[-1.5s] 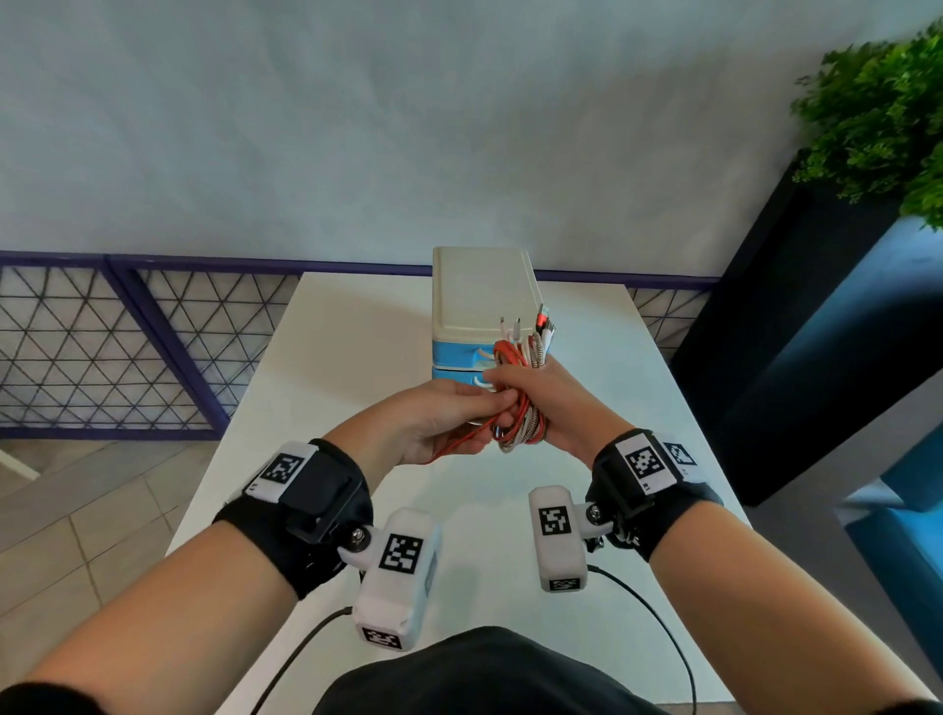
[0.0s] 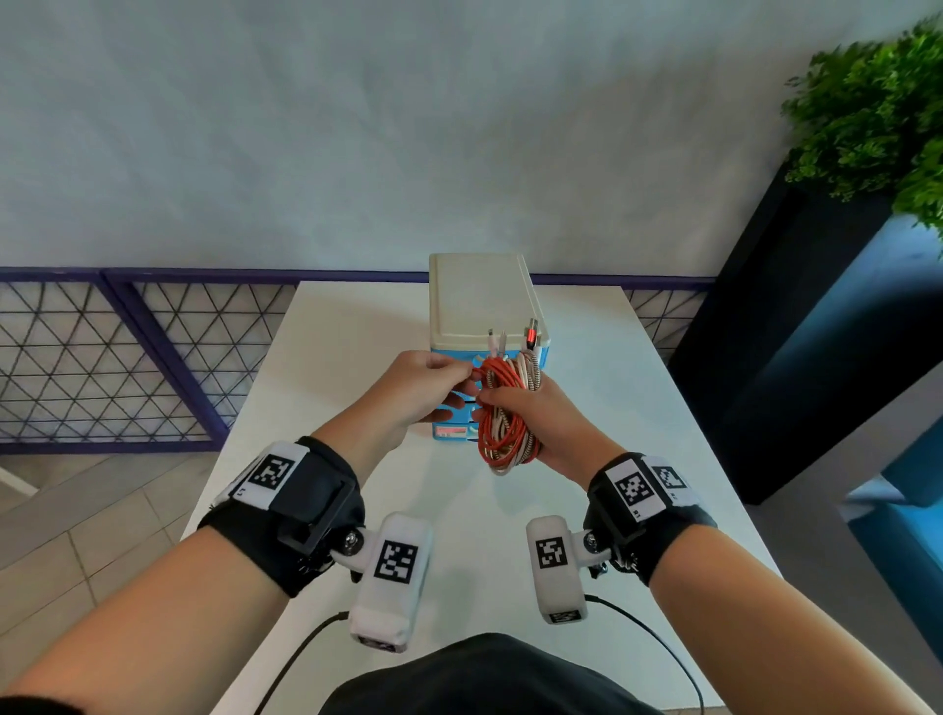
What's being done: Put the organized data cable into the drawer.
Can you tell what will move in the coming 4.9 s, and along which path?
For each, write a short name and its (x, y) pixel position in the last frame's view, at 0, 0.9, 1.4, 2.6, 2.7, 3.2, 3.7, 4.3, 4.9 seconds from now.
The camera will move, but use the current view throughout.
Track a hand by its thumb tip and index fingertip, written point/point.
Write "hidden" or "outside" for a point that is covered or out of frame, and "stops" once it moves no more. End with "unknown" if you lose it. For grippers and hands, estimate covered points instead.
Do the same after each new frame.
coiled red and white data cables: (508, 408) (512, 417) (517, 456) (480, 379) (478, 377) (506, 374) (507, 376) (489, 364) (494, 371)
blue plastic drawer: (471, 358) (471, 358) (471, 358) (489, 352) (489, 352) (484, 379) (493, 411) (473, 420) (473, 420)
left hand: (468, 361)/(483, 373) (461, 426)/(487, 335) (477, 437)/(481, 408) (450, 355)/(470, 337) (440, 354)/(468, 339) (455, 374)/(468, 342) (474, 420)/(480, 353) (478, 371)/(479, 370) (480, 366)/(475, 361)
right hand: (479, 394)/(477, 378) (478, 415)/(478, 424) (464, 451)/(469, 445) (492, 396)/(491, 357) (492, 397)/(491, 363) (526, 411)/(518, 393) (533, 400)/(541, 389) (462, 395)/(484, 379) (482, 387)/(528, 364)

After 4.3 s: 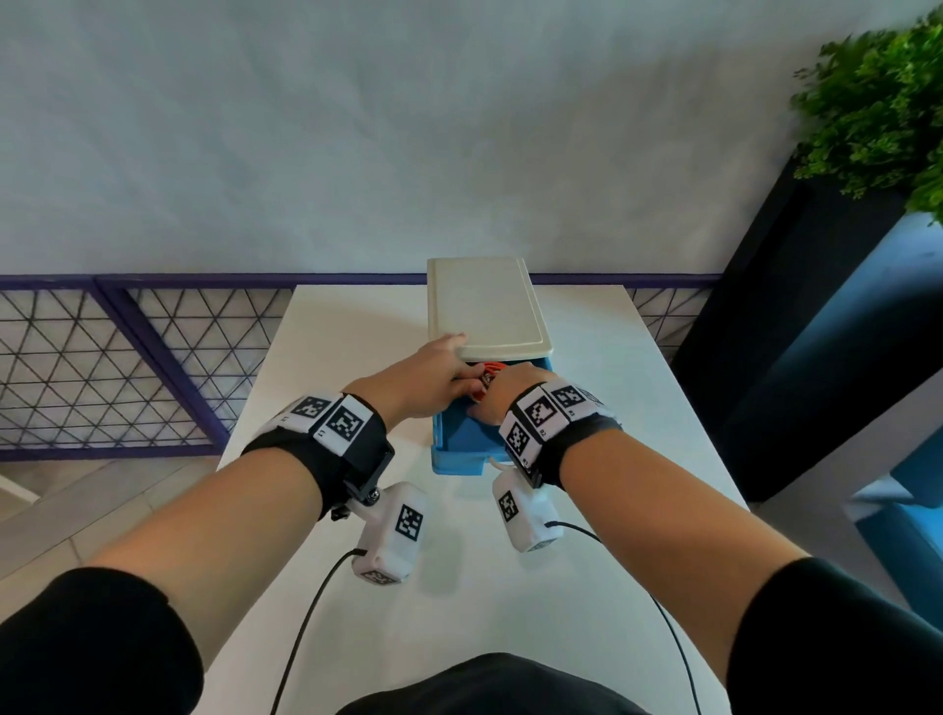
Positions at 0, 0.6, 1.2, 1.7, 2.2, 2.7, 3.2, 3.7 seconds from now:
coiled red and white data cables: (489, 376) (495, 383) (491, 392) (484, 395) (485, 394) (474, 384) (474, 377) hidden
blue plastic drawer: (471, 432) (471, 432) (471, 432) (471, 432) (485, 429) (482, 412) (485, 397) (485, 387)
left hand: (478, 385)/(480, 382) (481, 379)/(475, 372) (461, 370)/(455, 379) (480, 406)/(471, 360) (491, 455)/(477, 349) (487, 429)/(472, 357) (481, 404)/(469, 359) (479, 378)/(469, 358)
right hand: (462, 408)/(485, 390) (483, 401)/(530, 375) (488, 422)/(489, 388) (489, 438)/(482, 389) (498, 429)/(488, 379) (485, 389)/(484, 387) (496, 373)/(484, 371) (488, 365)/(472, 368)

